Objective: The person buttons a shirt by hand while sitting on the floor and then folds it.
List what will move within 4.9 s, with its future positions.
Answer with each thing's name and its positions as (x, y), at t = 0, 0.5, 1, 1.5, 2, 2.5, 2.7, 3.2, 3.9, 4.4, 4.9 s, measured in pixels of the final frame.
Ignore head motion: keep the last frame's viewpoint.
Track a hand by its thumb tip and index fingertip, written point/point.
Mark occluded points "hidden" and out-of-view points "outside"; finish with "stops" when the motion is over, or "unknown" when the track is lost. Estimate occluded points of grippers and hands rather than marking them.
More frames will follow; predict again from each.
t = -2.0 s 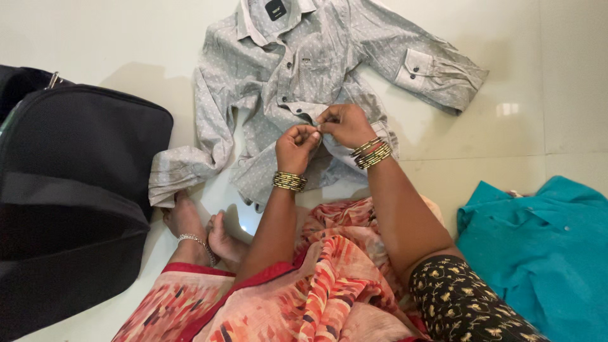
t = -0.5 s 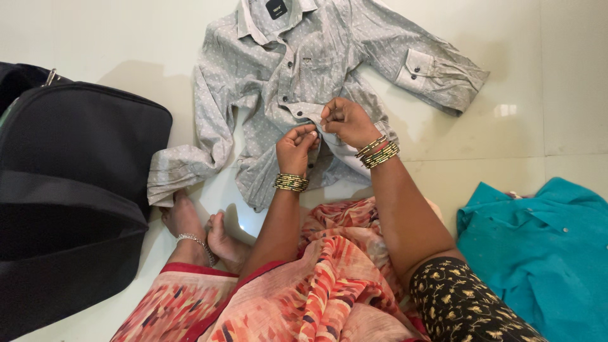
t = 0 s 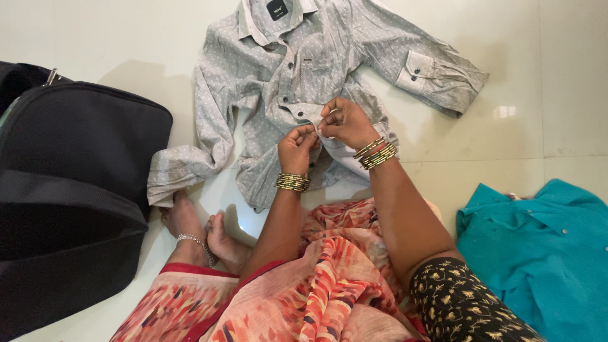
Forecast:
light gray patterned button-up shirt: (304, 90) (305, 92) (304, 90) (303, 88) (306, 77) (306, 83) stops
left hand: (313, 134)/(313, 128) (314, 130)/(311, 130) (312, 133)/(297, 120) (300, 117)/(288, 110) (308, 129)/(305, 127) (313, 141)/(307, 138) (311, 144)/(308, 140) (317, 133)/(316, 127) stops
right hand: (323, 130)/(325, 115) (318, 136)/(321, 118) (320, 133)/(321, 119) (330, 115)/(332, 105) (331, 125)/(328, 111) (327, 135)/(331, 131) (323, 137)/(325, 130) (332, 132)/(326, 117) (332, 132)/(330, 114) (330, 126)/(329, 114) (329, 124)/(333, 107)

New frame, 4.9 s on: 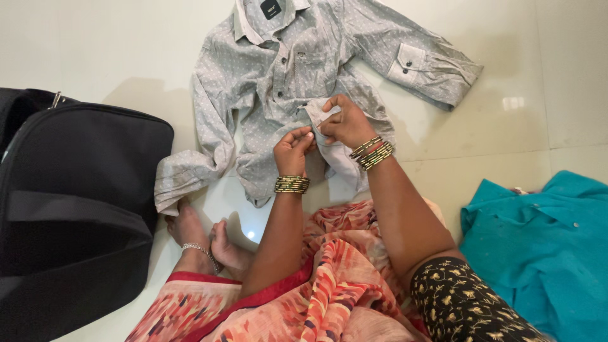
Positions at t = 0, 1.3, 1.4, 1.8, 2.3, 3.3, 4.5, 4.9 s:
left hand: (311, 135)/(309, 129) (307, 131)/(301, 127) (308, 132)/(301, 126) (308, 135)/(295, 133) (308, 132)/(292, 126) (308, 131)/(288, 121) (308, 132)/(290, 126) (312, 136)/(294, 130)
right hand: (323, 128)/(327, 111) (313, 141)/(316, 118) (313, 142)/(316, 118) (315, 140)/(315, 119) (311, 135)/(314, 114) (313, 138)/(313, 114) (318, 141)/(315, 119) (318, 145)/(315, 124)

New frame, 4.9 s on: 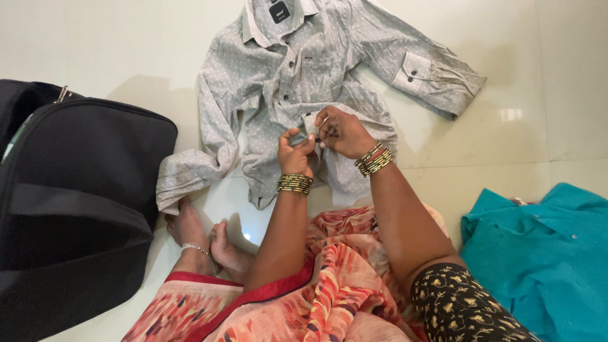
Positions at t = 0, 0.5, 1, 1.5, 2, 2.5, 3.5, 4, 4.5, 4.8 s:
light gray patterned button-up shirt: (304, 92) (302, 93) (323, 93) (371, 109) (368, 119) (365, 133) (368, 140) (371, 139) (368, 141) (365, 143)
left hand: (313, 138)/(295, 131) (316, 139)/(302, 132) (334, 164)/(323, 145) (319, 141)/(314, 129) (308, 160)/(305, 150) (299, 152)/(294, 148) (314, 157)/(307, 149) (305, 158)/(300, 156) (290, 143)/(288, 147) (286, 143)/(285, 139)
right hand: (320, 148)/(317, 127) (321, 143)/(318, 129) (409, 79)/(415, 73) (338, 136)/(334, 118) (334, 142)/(337, 128) (335, 156)/(341, 150) (320, 138)/(320, 135) (315, 122)/(318, 119) (304, 136)/(304, 132) (297, 144)/(296, 138)

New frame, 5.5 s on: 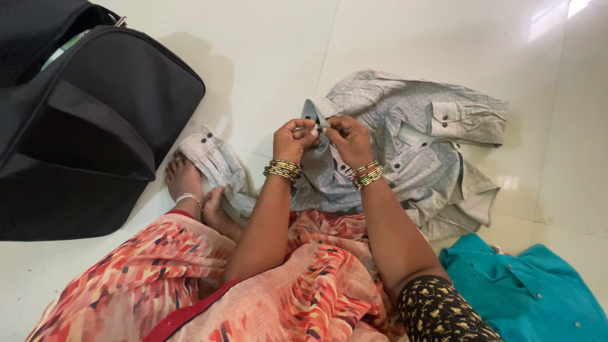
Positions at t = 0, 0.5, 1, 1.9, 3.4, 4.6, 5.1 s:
light gray patterned button-up shirt: (385, 150) (385, 151) (387, 152) (386, 152) (386, 151) (383, 151) (369, 153)
left hand: (315, 131)/(311, 124) (313, 128)/(308, 124) (315, 130)/(307, 128) (320, 131)/(315, 133) (314, 129)/(316, 138) (307, 151)/(296, 143) (298, 156)/(289, 153)
right hand: (325, 130)/(326, 125) (323, 132)/(324, 125) (329, 132)/(325, 131) (327, 132)/(326, 137) (323, 134)/(321, 129) (344, 140)/(345, 125) (359, 133)/(373, 110)

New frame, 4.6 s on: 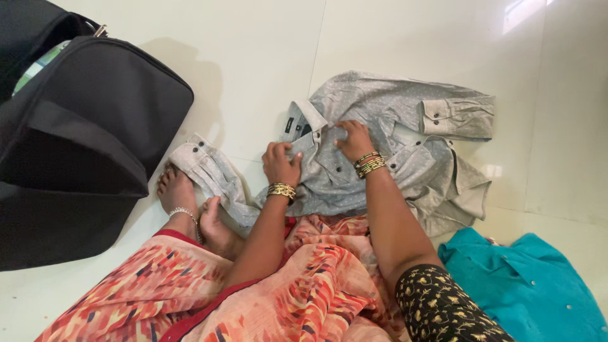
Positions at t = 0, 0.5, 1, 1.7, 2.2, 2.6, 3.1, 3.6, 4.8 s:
light gray patterned button-up shirt: (375, 151) (362, 153) (352, 157) (367, 143) (373, 131) (404, 140) outside (388, 141) (372, 150)
left hand: (300, 155)/(289, 147) (292, 160)/(282, 158) (297, 170)/(286, 161) (285, 85)/(273, 72) unknown
right hand: (336, 142)/(336, 126) (351, 134)/(363, 111) (346, 115)/(343, 76) (469, 104)/(472, 94) (592, 128)/outside outside (557, 264)/(604, 214) (353, 200)/(352, 176) (475, 236)/(491, 237)

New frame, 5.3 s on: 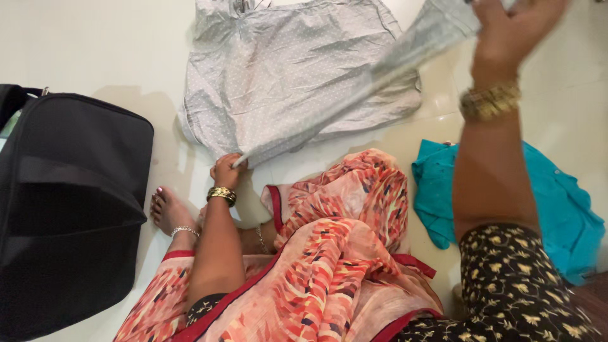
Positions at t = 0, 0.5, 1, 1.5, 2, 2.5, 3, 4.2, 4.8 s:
light gray patterned button-up shirt: (296, 81) (294, 77) (295, 76) (279, 90) (270, 90) (263, 88) (270, 96) (262, 92) (265, 92)
left hand: (246, 162)/(243, 162) (239, 152)/(235, 161) (246, 140)/(227, 124) (269, 131)/(249, 110) (262, 132)/(242, 109) (263, 134)/(241, 111) (262, 134)/(241, 111) (260, 130)/(240, 107) (264, 130)/(245, 107)
right hand: (467, 6)/outside (363, 95)/(369, 87) (359, 94)/(377, 65) (330, 71)/(336, 52) outside outside (352, 13)/(358, 16) (295, 6)/outside (222, 46)/(218, 18)

